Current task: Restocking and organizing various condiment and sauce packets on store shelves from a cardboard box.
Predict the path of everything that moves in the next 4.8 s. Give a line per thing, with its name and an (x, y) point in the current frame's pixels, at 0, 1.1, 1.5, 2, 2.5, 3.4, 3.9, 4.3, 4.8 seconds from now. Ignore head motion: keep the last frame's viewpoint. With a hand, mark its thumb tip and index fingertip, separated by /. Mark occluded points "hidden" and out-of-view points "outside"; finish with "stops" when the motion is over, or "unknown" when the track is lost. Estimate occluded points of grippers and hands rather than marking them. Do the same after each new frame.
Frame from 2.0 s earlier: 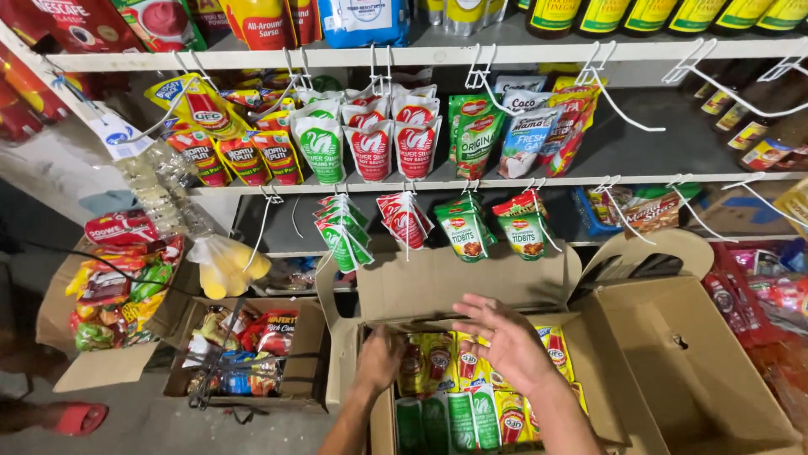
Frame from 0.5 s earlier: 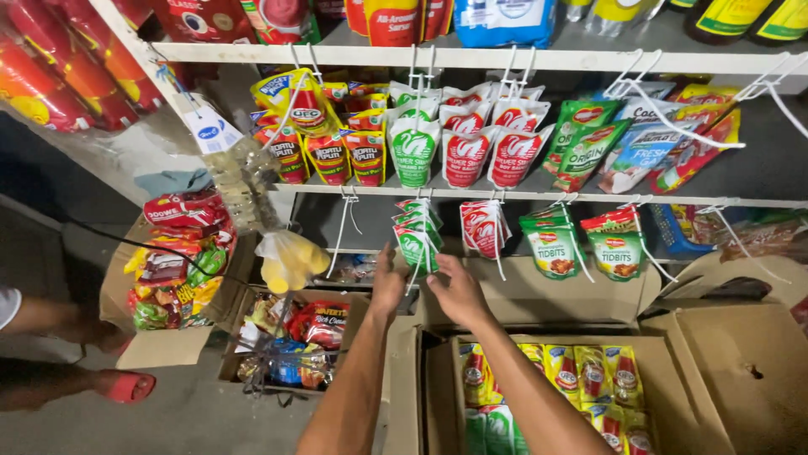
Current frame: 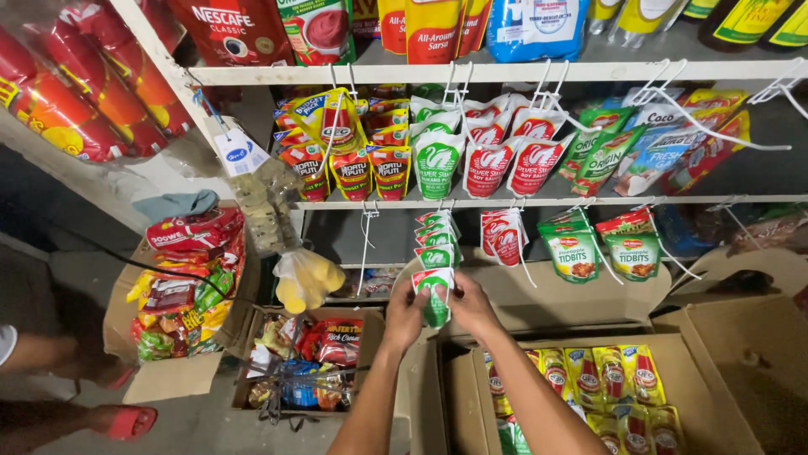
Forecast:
green and white Silver Swan vinegar pouch: (434, 297) (585, 381) (665, 408) (677, 421) (679, 419) (718, 429) (713, 417) (692, 379) (670, 372)
left hand: (425, 286)/(426, 278) (570, 374)/(568, 361) (649, 404)/(649, 408) (655, 399)/(658, 402) (661, 397)/(659, 399) (718, 454)/(683, 412) (717, 437)/(711, 435) (687, 393)/(675, 378) (660, 403)/(640, 382)
right hand: (437, 286)/(437, 276) (590, 417)/(568, 375) (669, 450)/(644, 418) (672, 449)/(653, 427) (670, 445)/(655, 429) (718, 419)/(709, 392) (706, 406)/(707, 385) (695, 370)/(691, 350) (685, 393)/(670, 383)

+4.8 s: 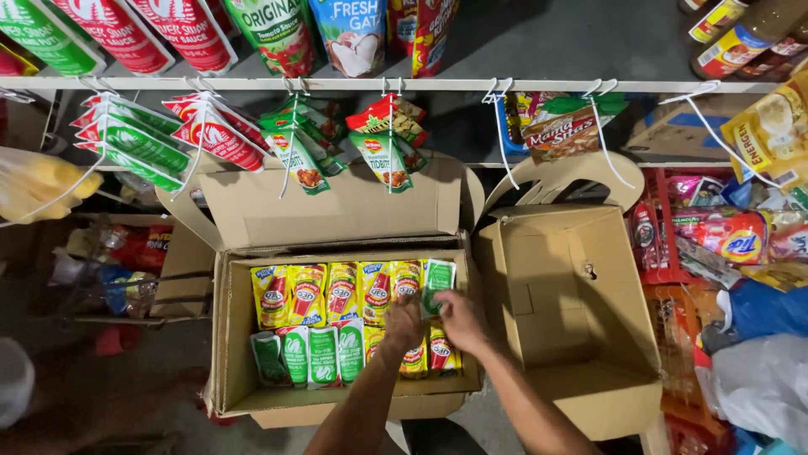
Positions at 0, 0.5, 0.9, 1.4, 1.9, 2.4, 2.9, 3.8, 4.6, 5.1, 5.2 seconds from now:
green and white Silver Swan vinegar pouch: (437, 286) (437, 275) (437, 273) (444, 274) (434, 269) (438, 272) (434, 336) (435, 350) (439, 282) (438, 272) (438, 272)
left hand: (425, 315)/(417, 294) (429, 333)/(425, 297) (434, 332)/(429, 300) (417, 317)/(403, 290) (407, 320)/(396, 321) (392, 345)/(384, 338) (423, 327)/(423, 322) (426, 370)/(421, 367) (446, 326)/(429, 301) (448, 326)/(432, 297) (449, 326)/(439, 306)
right hand: (444, 307)/(436, 297) (433, 307)/(440, 281) (428, 302)/(446, 280) (441, 317)/(445, 288) (433, 308)/(434, 281) (434, 284)/(439, 286) (435, 351)/(473, 322) (447, 331)/(459, 320) (446, 309)/(443, 283) (433, 290)/(426, 267) (433, 285)/(426, 267)

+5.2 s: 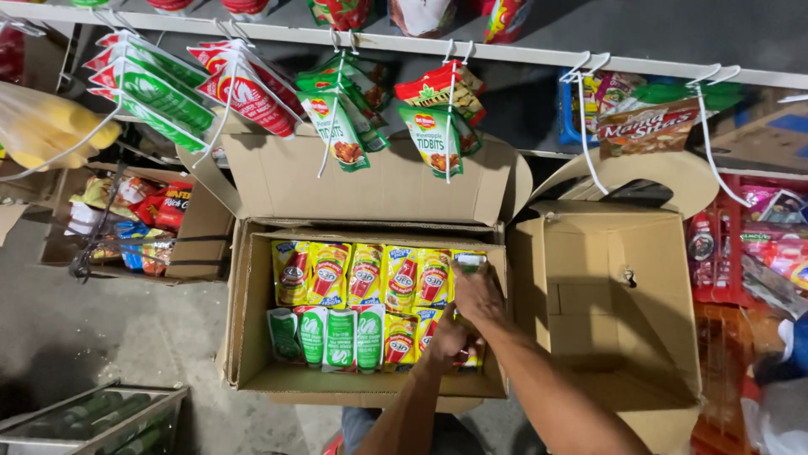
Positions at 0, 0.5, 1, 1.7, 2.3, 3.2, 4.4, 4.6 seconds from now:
green and white Silver Swan vinegar pouch: (163, 124) (163, 124) (163, 124) (163, 124) (163, 124) (163, 124) (123, 99) (122, 100)
left hand: (472, 326)/(462, 303) (449, 307)/(451, 302) (456, 304)/(456, 293) (468, 308)/(478, 291) (446, 309)/(448, 280) (284, 245)/(289, 258) (89, 148)/(45, 95) (63, 139)/(31, 69)
right hand: (459, 281)/(453, 261) (476, 289)/(469, 264) (465, 311)/(472, 278) (449, 281)/(470, 264) (478, 293)/(468, 256) (349, 252)/(356, 232) (115, 129)/(133, 102) (119, 112)/(134, 80)

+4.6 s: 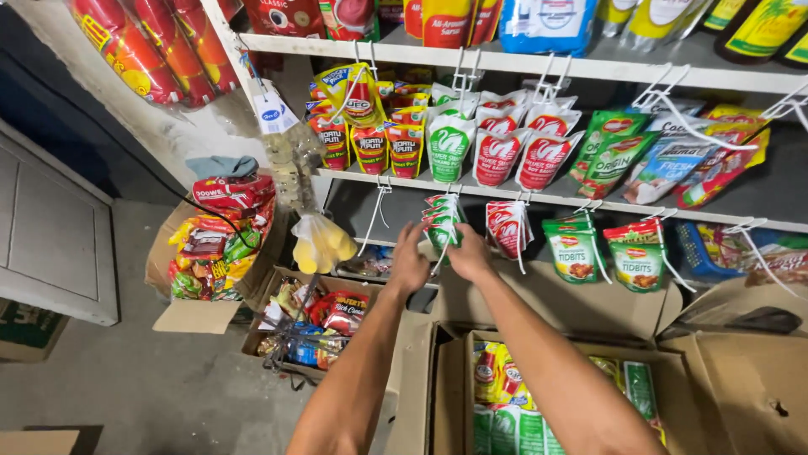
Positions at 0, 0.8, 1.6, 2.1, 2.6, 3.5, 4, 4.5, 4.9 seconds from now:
green and white Silver Swan vinegar pouch: (442, 238) (438, 290) (381, 292) (451, 314) (672, 368) (713, 409) (671, 449) (654, 430) (635, 419)
left hand: (417, 260)/(424, 220) (424, 271)/(427, 268) (387, 264)/(392, 271) (449, 270)/(462, 254) (688, 338)/(695, 335) (701, 440)/(698, 425) outside/(664, 453) (641, 417)/(637, 409) (639, 437)/(629, 433)
right hand: (446, 245)/(458, 227) (434, 275)/(434, 275) (166, 245)/(244, 222) (351, 226)/(387, 225) (676, 396)/(674, 337) (748, 384)/(745, 366) (691, 421)/(687, 408) (684, 445)/(678, 430) (655, 413)/(658, 395)

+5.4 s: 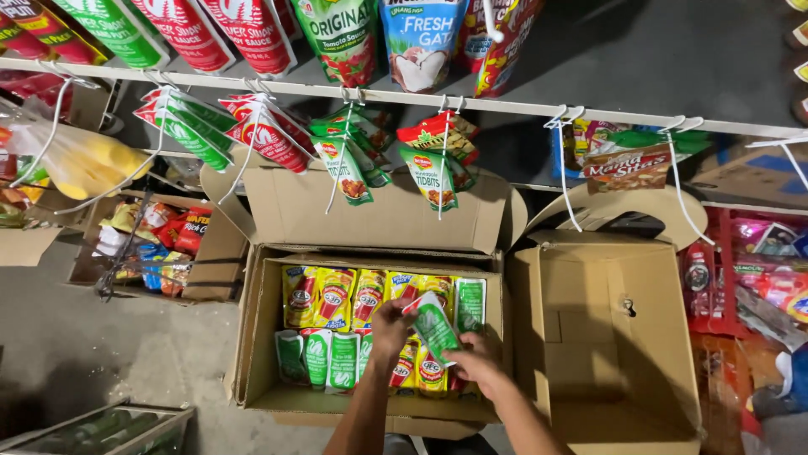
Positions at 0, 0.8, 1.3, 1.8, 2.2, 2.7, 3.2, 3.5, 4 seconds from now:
green and white Silver Swan vinegar pouch: (433, 327) (442, 305) stops
left hand: (414, 311)/(409, 305) (438, 334)/(440, 301) (433, 342)/(417, 307) (439, 396)/(442, 355) (453, 400)/(443, 361) (436, 380)/(431, 355) (326, 287)/(314, 305) (212, 250)/(213, 246) (148, 190)/(159, 191)
right hand: (445, 354)/(456, 339) (459, 331)/(461, 324) (458, 344)/(459, 329) (453, 348)/(458, 325) (449, 360)/(439, 331) (429, 335)/(440, 310) (365, 289)/(367, 292) (263, 264)/(267, 263) (129, 228)/(141, 215)

